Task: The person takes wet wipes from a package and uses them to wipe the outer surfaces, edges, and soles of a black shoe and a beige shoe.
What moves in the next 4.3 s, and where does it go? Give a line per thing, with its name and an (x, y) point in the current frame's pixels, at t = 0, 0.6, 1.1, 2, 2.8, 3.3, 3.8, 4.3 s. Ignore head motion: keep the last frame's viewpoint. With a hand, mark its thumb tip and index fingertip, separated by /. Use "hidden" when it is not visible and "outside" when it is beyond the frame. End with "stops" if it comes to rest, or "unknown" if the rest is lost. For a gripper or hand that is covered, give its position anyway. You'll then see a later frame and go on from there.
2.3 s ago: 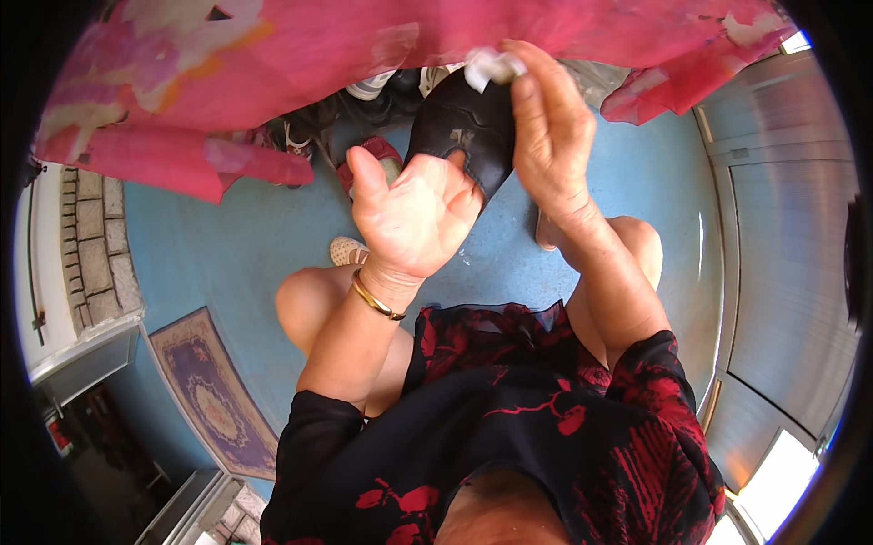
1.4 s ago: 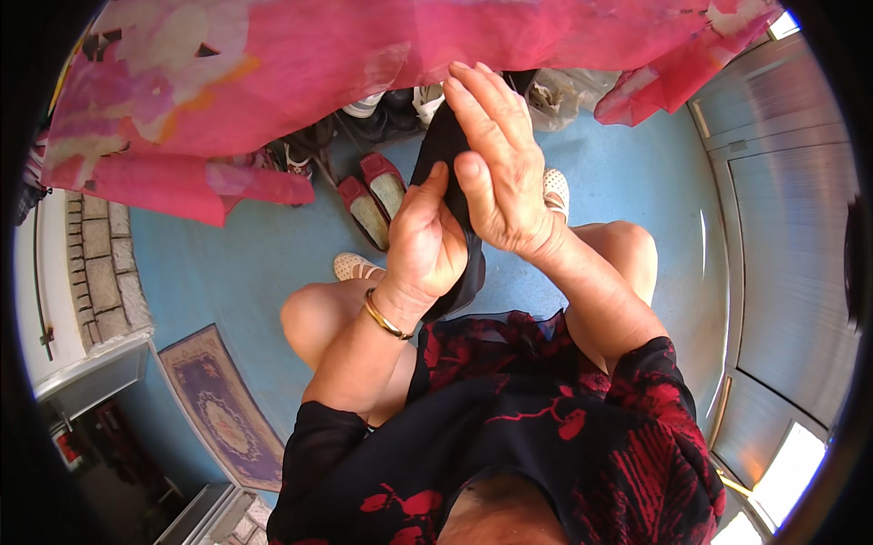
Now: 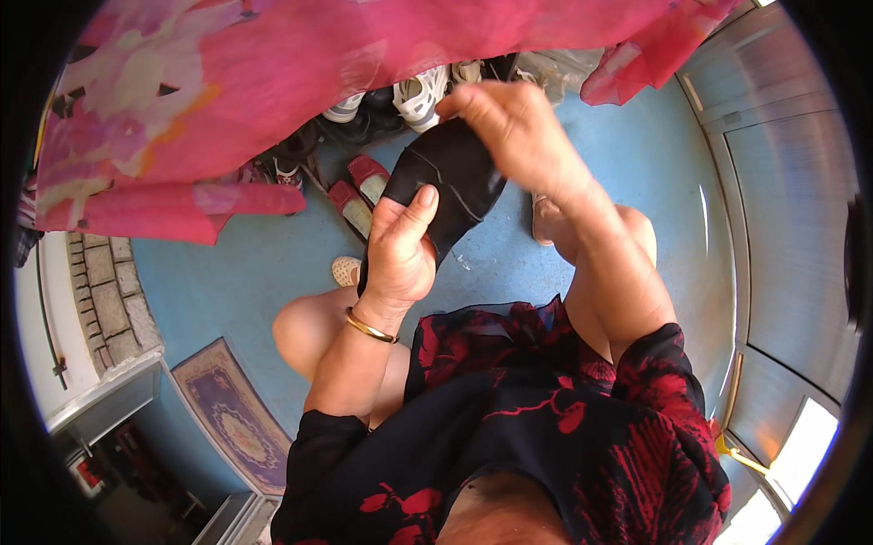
black leather shoe: (434, 188) (415, 182) (389, 227) (368, 207) (403, 166) (392, 163) (412, 176) (444, 197)
crumpled white wet wipe: hidden (504, 110) hidden hidden (458, 231) (462, 204) (437, 181) (417, 159)
left hand: (425, 181)/(439, 141) (423, 183)/(435, 149) (462, 251)/(474, 206) (444, 262)/(467, 219) (450, 227)/(453, 207) (442, 227)/(448, 207) (456, 238)/(473, 204) (471, 271)/(456, 257)
right hand: (462, 88)/(450, 99) (520, 87)/(486, 90) (414, 265)/(413, 137) (423, 250)/(423, 138) (456, 209)/(434, 165) (450, 194)/(467, 178) (458, 187)/(458, 152) (456, 171)/(438, 157)

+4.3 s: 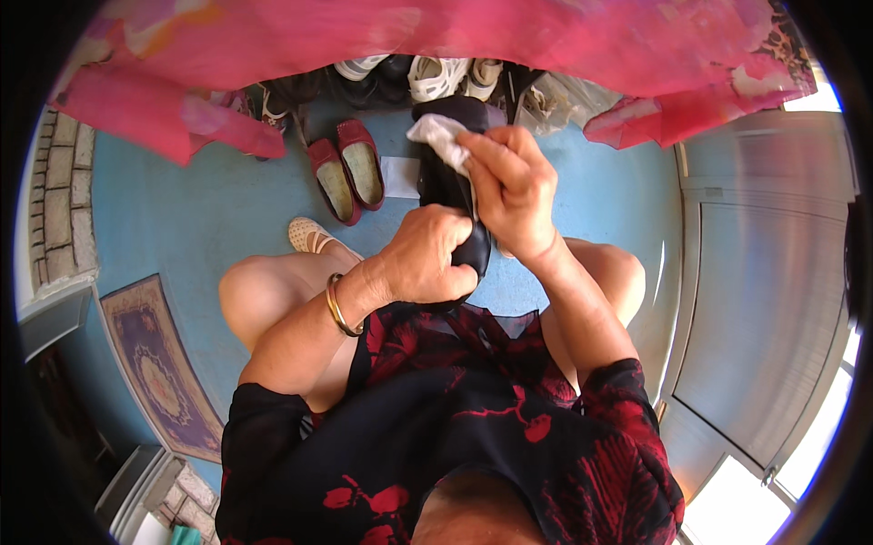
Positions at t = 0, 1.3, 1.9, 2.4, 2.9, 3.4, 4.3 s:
black leather shoe: (450, 184) (481, 172) (444, 261) (471, 220) (473, 210) (490, 162) (407, 138)
crumpled white wet wipe: (442, 138) (442, 162) (451, 164) (439, 188) (448, 186) (463, 181) (454, 168)
left hand: (457, 265)/(445, 247) (429, 232)/(463, 144) (466, 255)/(485, 188) (457, 247)/(485, 202) (461, 234)/(478, 188) (478, 229)/(480, 186) (468, 228)/(478, 210)
right hand: (475, 162)/(465, 143) (470, 187)/(472, 149) (481, 152)/(480, 170) (469, 197)/(470, 165) (473, 181)/(474, 161) (485, 179)/(482, 160) (469, 163)/(463, 133)

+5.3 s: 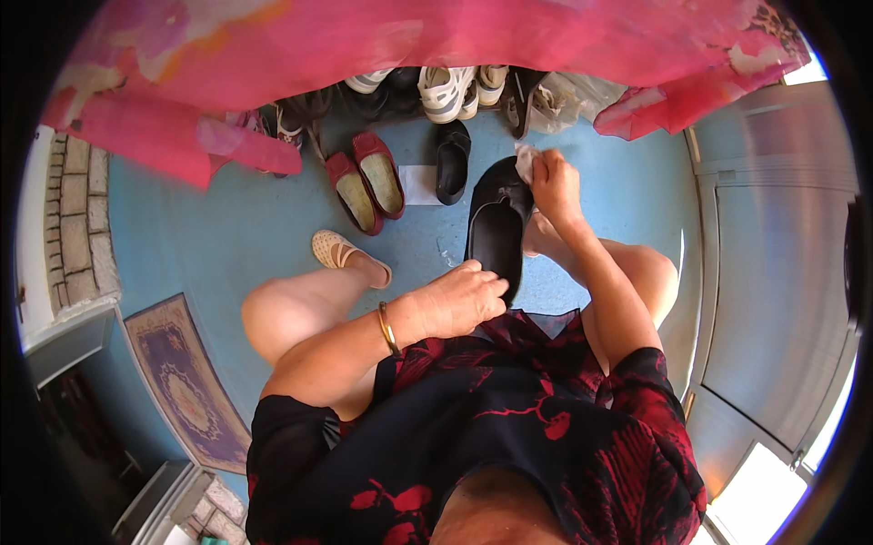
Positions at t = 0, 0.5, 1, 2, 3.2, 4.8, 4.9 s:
black leather shoe: (498, 229) (426, 206) (422, 182) (423, 162) stops
crumpled white wet wipe: (525, 163) (450, 211) (438, 179) hidden hidden hidden hidden
beige studded shoe: hidden hidden hidden hidden (716, 144) (445, 271) (454, 264)
left hand: (479, 310)/(477, 309) (454, 268)/(453, 258) (456, 275)/(461, 254) (463, 272)/(466, 257) (491, 172)/(480, 161) (451, 251)/(448, 251) (454, 258)/(455, 256)
right hand: (535, 158)/(537, 166) (442, 230)/(445, 235) (442, 191)/(445, 196) (559, 89)/(579, 95) (488, 248)/(488, 242) unknown

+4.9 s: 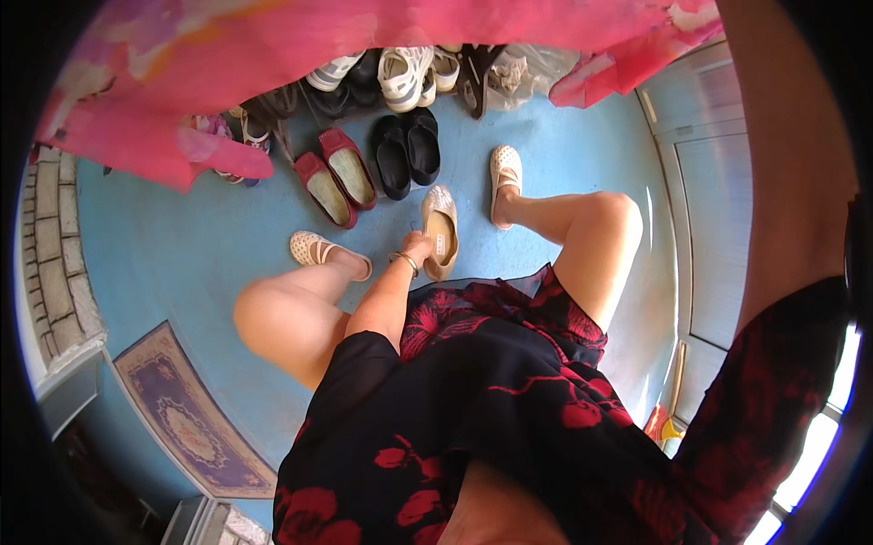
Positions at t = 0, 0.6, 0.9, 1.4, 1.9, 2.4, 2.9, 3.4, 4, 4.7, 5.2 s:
blue and yellow wet wipe pack: hidden hidden (467, 178) (477, 236) (473, 250) (483, 248) (472, 247) (460, 239) (458, 236) (453, 235) (433, 236)
white wet wipe: hidden hidden hidden hidden hidden hidden (488, 230) (487, 230) (500, 247) (499, 240) (582, 226)
left hand: (432, 243)/(433, 241) (391, 198)/(395, 196) (432, 213)/(462, 179) (486, 253)/(497, 237) (465, 271)/(476, 249) (477, 277)/(490, 251) (445, 252)/(462, 233) (455, 260)/(464, 239) (445, 244)/(454, 232) (436, 240)/(447, 228) (409, 233)/(422, 226)
right hand: outside (544, 188)/(557, 124) (495, 212)/(528, 167) (497, 267)/(517, 230) (566, 216)/(538, 219) (522, 266)/(529, 256) (551, 245)/(547, 250) (502, 253)/(508, 245) (521, 259)/(522, 264) (523, 241)/(522, 232) (635, 259)/(619, 266)

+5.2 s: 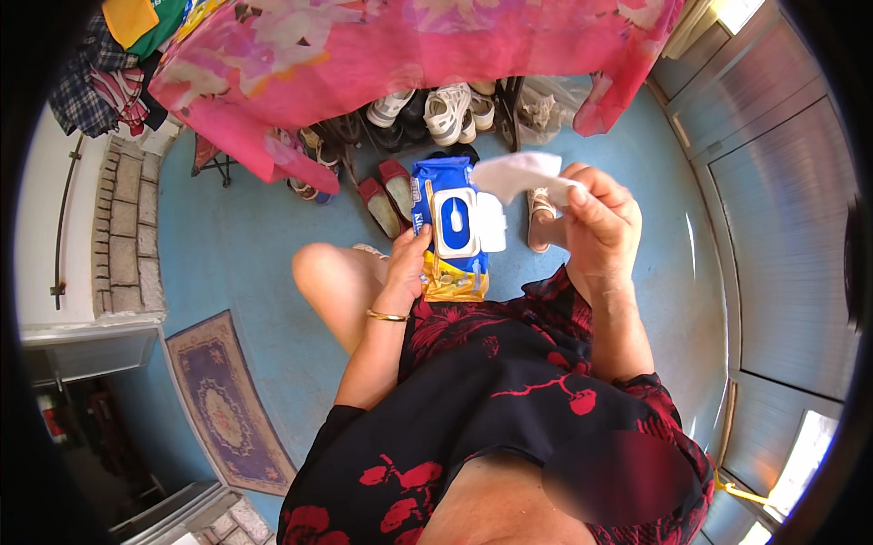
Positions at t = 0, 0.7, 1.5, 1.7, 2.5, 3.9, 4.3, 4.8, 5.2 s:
blue and yellow wet wipe pack: (450, 228) (452, 223) outside outside hidden hidden hidden outside hidden
white wet wipe: (521, 174) (518, 211) (516, 238) (522, 240) hidden hidden hidden (505, 252) (370, 108)
beige studded shoe: hidden hidden hidden hidden hidden (450, 192) (419, 205) (397, 161) (382, 171)
left hand: (430, 223)/(442, 220) (438, 223)/(448, 210) outside outside (423, 217)/(423, 203) (449, 183)/(457, 195) (417, 176)/(418, 173) (339, 180)/(384, 140) (343, 185)/(398, 123)
right hand: (568, 192)/(566, 207) (484, 224)/(491, 190) (542, 202)/(531, 175) (536, 209)/(524, 187) (467, 81)/(471, 71) (469, 248)/(469, 237) (450, 279)/(445, 259) (549, 212)/(529, 171) (447, 154)/(420, 122)

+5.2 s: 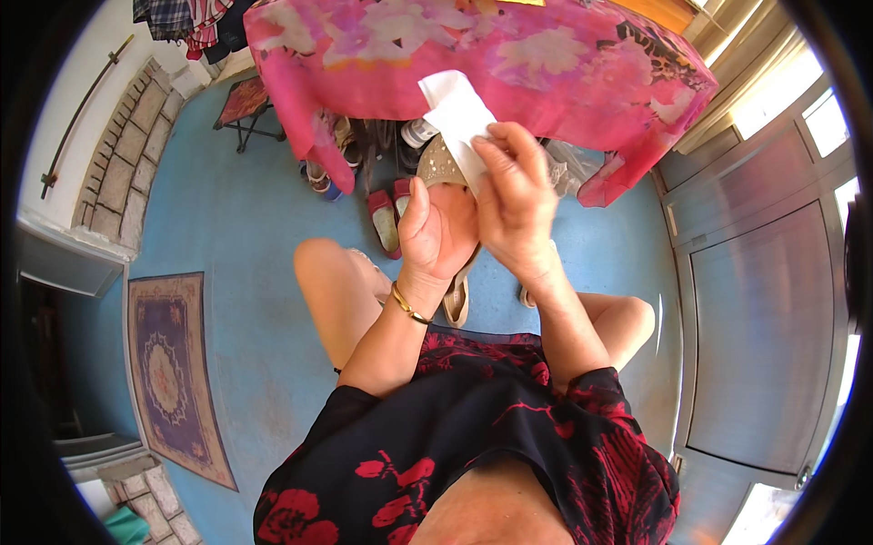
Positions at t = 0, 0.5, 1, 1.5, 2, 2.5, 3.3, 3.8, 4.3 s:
white wet wipe: (460, 120) (509, 170) (496, 219) (507, 174) (492, 206) (422, 243) (398, 283) (466, 218) (520, 208)
beige studded shoe: (443, 174) (465, 212) (466, 210) (436, 240) (423, 268) (416, 276) (420, 277) (420, 278) (469, 253)
left hand: (410, 173)/(465, 141) (421, 216)/(493, 203) (391, 220)/(484, 206) (503, 242)/(506, 216) (488, 253)/(493, 232) (476, 254)/(475, 236) (471, 270)/(479, 254) (483, 290)/(498, 259) (470, 290)/(505, 218)
right hand: (508, 175)/(501, 144) (504, 198)/(510, 181) (498, 218)/(507, 215) (507, 205)/(502, 185) (501, 233)/(490, 227) (456, 272)/(442, 268) (434, 300)/(421, 297) (477, 239)/(478, 224) (524, 209)/(528, 197)

